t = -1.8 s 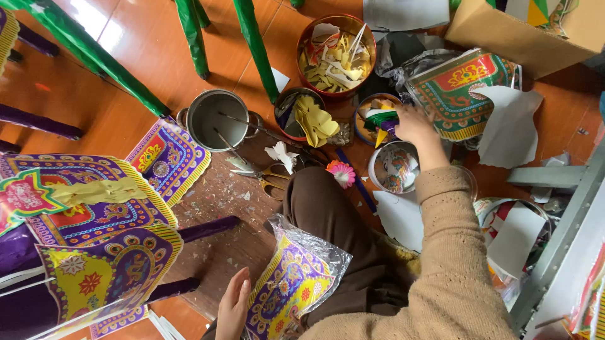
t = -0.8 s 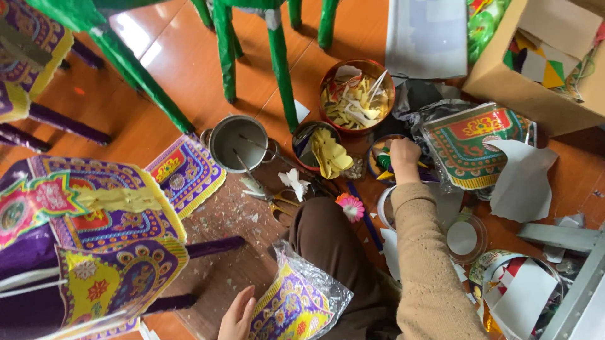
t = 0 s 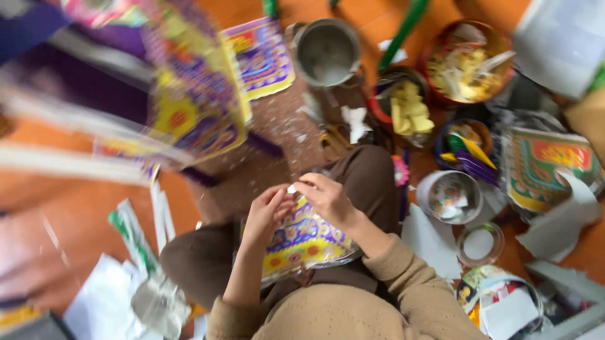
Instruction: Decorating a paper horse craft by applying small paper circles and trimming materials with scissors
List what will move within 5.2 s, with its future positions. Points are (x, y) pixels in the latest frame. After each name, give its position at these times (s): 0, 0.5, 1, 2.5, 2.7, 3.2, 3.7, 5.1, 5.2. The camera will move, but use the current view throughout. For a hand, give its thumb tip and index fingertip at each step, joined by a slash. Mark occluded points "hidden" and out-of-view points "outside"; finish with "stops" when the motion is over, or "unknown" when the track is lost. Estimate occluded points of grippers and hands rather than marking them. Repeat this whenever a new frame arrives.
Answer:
small white paper circle: hidden hidden (264, 202) (230, 188) stops
small yellow paper circle: hidden hidden hidden hidden hidden (243, 200) (245, 200) (184, 204) (183, 208)
small yellow paper circle: (292, 189) (249, 211) (265, 191) (263, 197) (260, 193) (242, 200) (245, 200) (186, 204) (186, 208)
left hand: (283, 190)/(289, 186) (248, 214)/(251, 208) (256, 200)/(256, 197) (259, 195)/(261, 191) (253, 196)/(257, 192) (243, 199)/(245, 204) (242, 201)/(247, 198) (195, 206)/(194, 190) (192, 209)/(190, 195)
right hand: (302, 188)/(292, 184) (246, 212)/(245, 209) (264, 193)/(262, 195) (264, 207)/(266, 206) (262, 201)/(260, 198) (301, 65)/(300, 63) (303, 68)/(297, 66) (194, 217)/(182, 219) (193, 218)/(178, 221)

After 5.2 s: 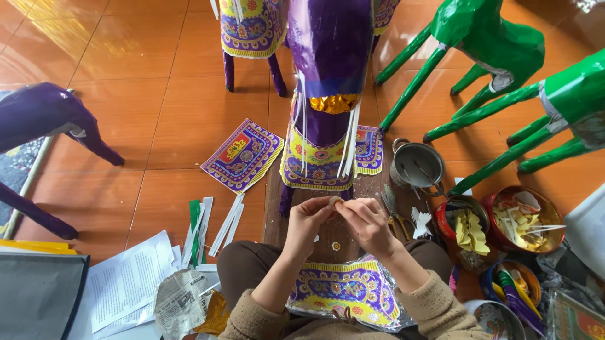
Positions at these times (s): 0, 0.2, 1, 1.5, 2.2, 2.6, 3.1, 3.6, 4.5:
small yellow paper circle: (335, 201) (317, 192) (303, 81) (308, 79) hidden hidden hidden hidden hidden
small yellow paper circle: (338, 201) (351, 191) (371, 76) (375, 75) (382, 76) hidden hidden hidden hidden
left hand: (334, 206)/(336, 197) (314, 198)/(313, 185) (299, 95)/(294, 74) (309, 105)/(305, 75) (309, 96)/(291, 80) (260, 187)/(255, 180) (329, 221)/(333, 221) (326, 224)/(330, 224) (349, 235)/(350, 235)
right hand: (344, 208)/(336, 205) (358, 194)/(350, 193) (373, 82)/(372, 74) (380, 87)/(374, 72) (384, 98)/(398, 73) (445, 245)/(458, 237) outside outside (461, 301)/(470, 303)

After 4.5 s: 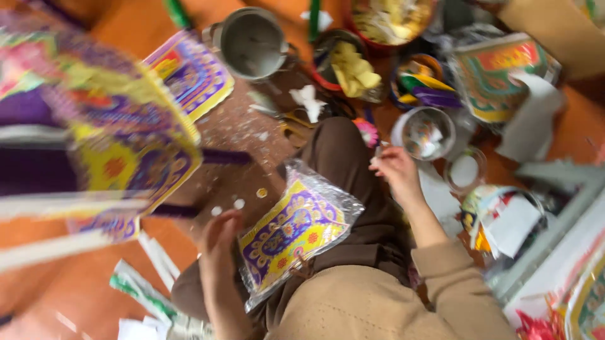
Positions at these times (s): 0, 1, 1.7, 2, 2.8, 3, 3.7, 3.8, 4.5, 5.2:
paper eye cutout: (378, 155) (214, 243) (131, 258) outside outside outside outside outside outside outside
paper eye cutout: (378, 155) (264, 157) (265, 143) (205, 133) outside outside outside outside outside hidden
paper eye cutout: hidden (257, 150) (265, 163) stops
left hand: (232, 221)/(236, 214) (220, 242)/(219, 239) (134, 257)/(131, 257) outside outside outside outside outside outside outside
right hand: (374, 162)/(383, 155) (267, 157)/(263, 152) (268, 143)/(266, 140) (210, 129)/(198, 129) outside outside outside unknown

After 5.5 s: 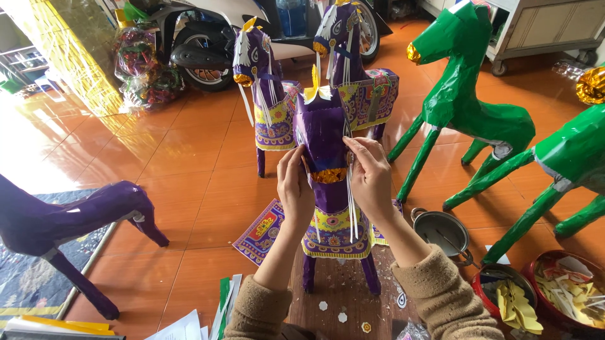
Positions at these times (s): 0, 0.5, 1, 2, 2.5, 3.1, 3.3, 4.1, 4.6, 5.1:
paper eye cutout: (347, 131) (350, 131) (351, 133) (349, 136) (348, 136) (345, 135) (346, 135) (323, 138) hidden hidden
left hand: (298, 167)/(301, 146) (297, 170)/(301, 145) (300, 173)/(313, 148) (303, 175)/(312, 150) (290, 176)/(294, 151) (297, 167)/(300, 146) (299, 168)/(302, 146) (265, 242)/(272, 223) (367, 322)/(370, 312) (395, 338)/(395, 328)
right hand: (356, 152)/(342, 137) (362, 149)/(348, 140) (357, 158)/(342, 145) (354, 166)/(338, 150) (370, 152)/(356, 140) (359, 156)/(345, 137) (360, 151)/(348, 134) (447, 271)/(443, 262) outside (479, 318)/(476, 319)

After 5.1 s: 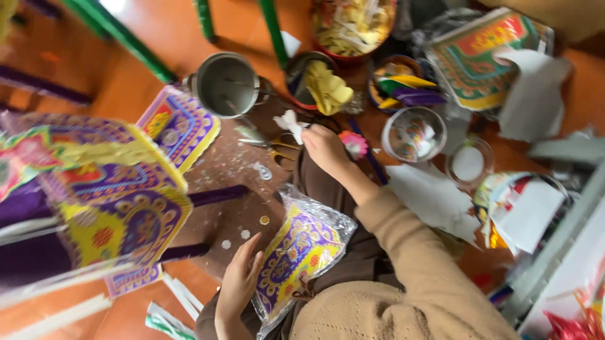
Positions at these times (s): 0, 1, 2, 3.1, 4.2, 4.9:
white fringed paper cutout: (291, 126) (219, 251) (213, 283) (225, 260) (216, 272) (175, 281)
white fringed paper cutout: (291, 126) (192, 277) (184, 314) (204, 281) (180, 296) outside
left hand: (263, 253)/(260, 235) (244, 260)/(224, 254) (211, 278)/(215, 269) (223, 260)/(223, 249) (184, 277)/(187, 277) (189, 291)/(188, 282)
right hand: (305, 136)/(305, 141) (231, 242)/(228, 237) (217, 268)/(220, 271) (235, 248)/(217, 240) (222, 270)/(211, 256) (194, 265)/(182, 260)

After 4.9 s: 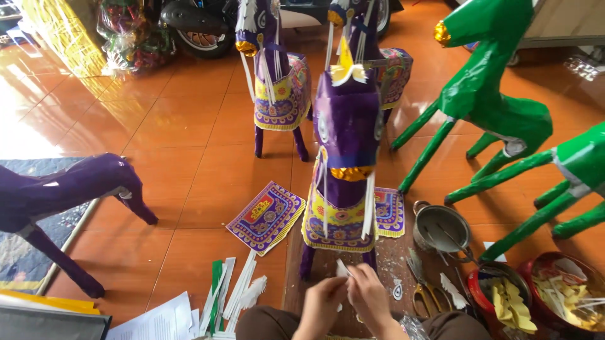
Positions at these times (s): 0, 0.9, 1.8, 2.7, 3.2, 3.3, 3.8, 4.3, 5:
white fringed paper cutout: (342, 272) (346, 229) (356, 119) (354, 123) stops
left hand: (348, 287)/(349, 282) (348, 223)/(345, 218) (341, 121)/(348, 93) (339, 108)/(311, 80) (351, 96)/(315, 75) (350, 98)/(315, 76) (344, 104)/(310, 75) (350, 136)/(316, 97) (333, 148)/(326, 113)
right hand: (352, 279)/(348, 268) (363, 216)/(344, 200) (368, 108)/(370, 103) (379, 99)/(382, 94) (363, 88)/(386, 58) (361, 91)/(386, 59) (380, 92)/(399, 63) (361, 135)/(390, 91) (390, 133)/(400, 92)

